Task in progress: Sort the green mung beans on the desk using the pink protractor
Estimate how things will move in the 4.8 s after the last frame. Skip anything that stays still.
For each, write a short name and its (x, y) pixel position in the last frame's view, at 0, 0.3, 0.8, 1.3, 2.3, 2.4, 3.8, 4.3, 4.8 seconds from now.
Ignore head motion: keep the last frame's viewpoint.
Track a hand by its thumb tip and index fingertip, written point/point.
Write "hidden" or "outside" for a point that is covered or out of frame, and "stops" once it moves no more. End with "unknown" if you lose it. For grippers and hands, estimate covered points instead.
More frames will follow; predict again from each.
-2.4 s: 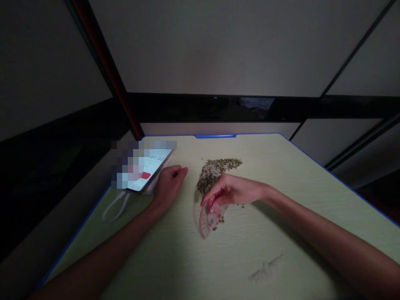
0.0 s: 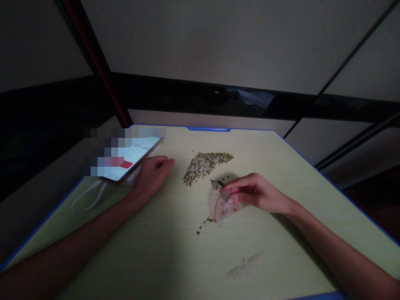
pink transparent protractor: (227, 205) (227, 199) (220, 204) (227, 207) (224, 209) (224, 209) (220, 203) (218, 210) (217, 208)
right hand: (230, 200)/(221, 196) (230, 197)/(221, 191) (226, 197)/(215, 193) (231, 200)/(222, 198) (230, 202)/(220, 199) (230, 202)/(220, 198) (225, 201)/(215, 194) (225, 204)/(215, 198) (222, 204)/(212, 198)

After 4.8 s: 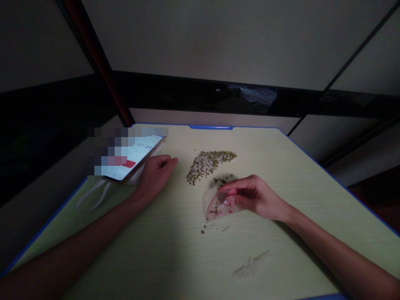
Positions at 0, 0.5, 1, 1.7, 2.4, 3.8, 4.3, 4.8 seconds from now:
pink transparent protractor: (221, 207) (218, 213) (217, 221) (241, 250) (229, 259) (256, 191) (256, 223) (265, 245)
small bunch of white rice grains: (251, 266) (251, 266) (251, 266) (254, 268) (257, 272) (268, 273) (268, 273) (271, 280)
right hand: (226, 203)/(216, 196) (227, 205)/(214, 199) (223, 211)/(212, 209) (241, 236)/(229, 238) (231, 242)/(216, 247) (261, 188)/(254, 179) (264, 222)/(253, 211) (275, 240)/(260, 230)

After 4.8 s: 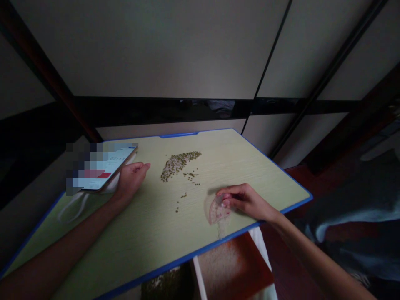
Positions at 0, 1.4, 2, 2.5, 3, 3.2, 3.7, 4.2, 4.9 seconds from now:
pink transparent protractor: (219, 209) (226, 224) (228, 223) (223, 216) (225, 221) (224, 223) (226, 224) (226, 224) (221, 183)
small bunch of white rice grains: (221, 227) (227, 235) (230, 235) (231, 234) (230, 234) (230, 235) (231, 237) hidden hidden
right hand: (223, 203)/(216, 202) (229, 216)/(221, 209) (233, 215)/(224, 207) (228, 212)/(219, 204) (228, 217)/(221, 210) (229, 218)/(221, 210) (230, 220)/(223, 213) (230, 221)/(223, 213) (224, 180)/(219, 174)

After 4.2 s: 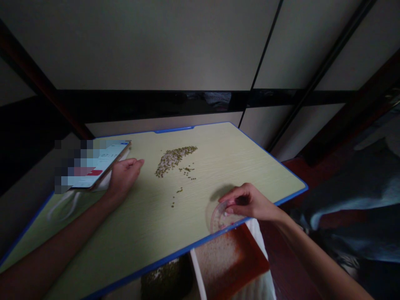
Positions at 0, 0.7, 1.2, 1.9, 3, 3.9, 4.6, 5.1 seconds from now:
pink transparent protractor: (222, 217) (217, 177) (198, 156) (184, 168) (183, 162) (178, 164) (176, 167) (172, 175)
small bunch of green mung beans: (187, 172) (187, 172) (187, 172) (187, 178) (185, 181) stops
right hand: (226, 214)/(219, 207) (219, 174)/(215, 168) (199, 153)/(198, 150) (188, 166)/(186, 163) (185, 159)/(183, 157) (182, 161)/(178, 158) (179, 164)/(175, 162) (176, 170)/(171, 168)

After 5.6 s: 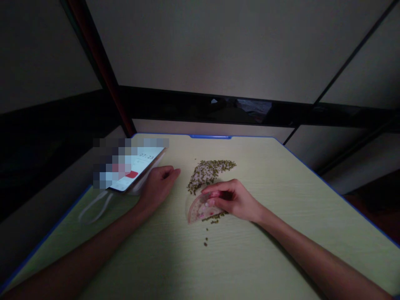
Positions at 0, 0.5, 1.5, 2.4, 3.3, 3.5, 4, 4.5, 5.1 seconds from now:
pink transparent protractor: (204, 208) (236, 189) (218, 225) (186, 230) (212, 209) (228, 208) (229, 246) (204, 256) (182, 285)
small bunch of green mung beans: (216, 217) (219, 218) (207, 227) (196, 241) (196, 277) (196, 277) (196, 277) (196, 281) outside
right hand: (207, 204)/(199, 197) (240, 188)/(237, 183) (223, 216)/(230, 217) (186, 225)/(184, 215) (206, 210)/(205, 203) (233, 204)/(235, 201) (232, 234)/(244, 238) (208, 250)/(216, 246) (188, 276)/(190, 267)

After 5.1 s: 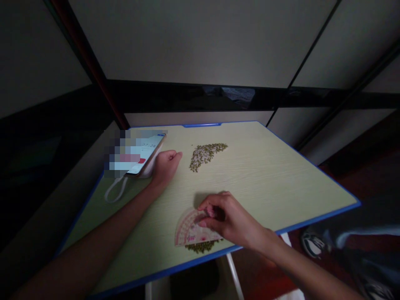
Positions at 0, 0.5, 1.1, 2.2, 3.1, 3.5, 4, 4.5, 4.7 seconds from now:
pink transparent protractor: (196, 229) (192, 239) (194, 240) (206, 220) (196, 243) (193, 255) (232, 143) (241, 138) (239, 138)
small bunch of green mung beans: (202, 247) (200, 256) (199, 258) hidden hidden hidden hidden hidden hidden
right hand: (200, 224)/(200, 218) (197, 234)/(200, 227) (198, 233)/(201, 229) (205, 220)/(204, 212) (197, 238)/(197, 228) (199, 247)/(197, 238) (235, 139)/(234, 140) (240, 137)/(241, 132) (241, 137)/(241, 133)

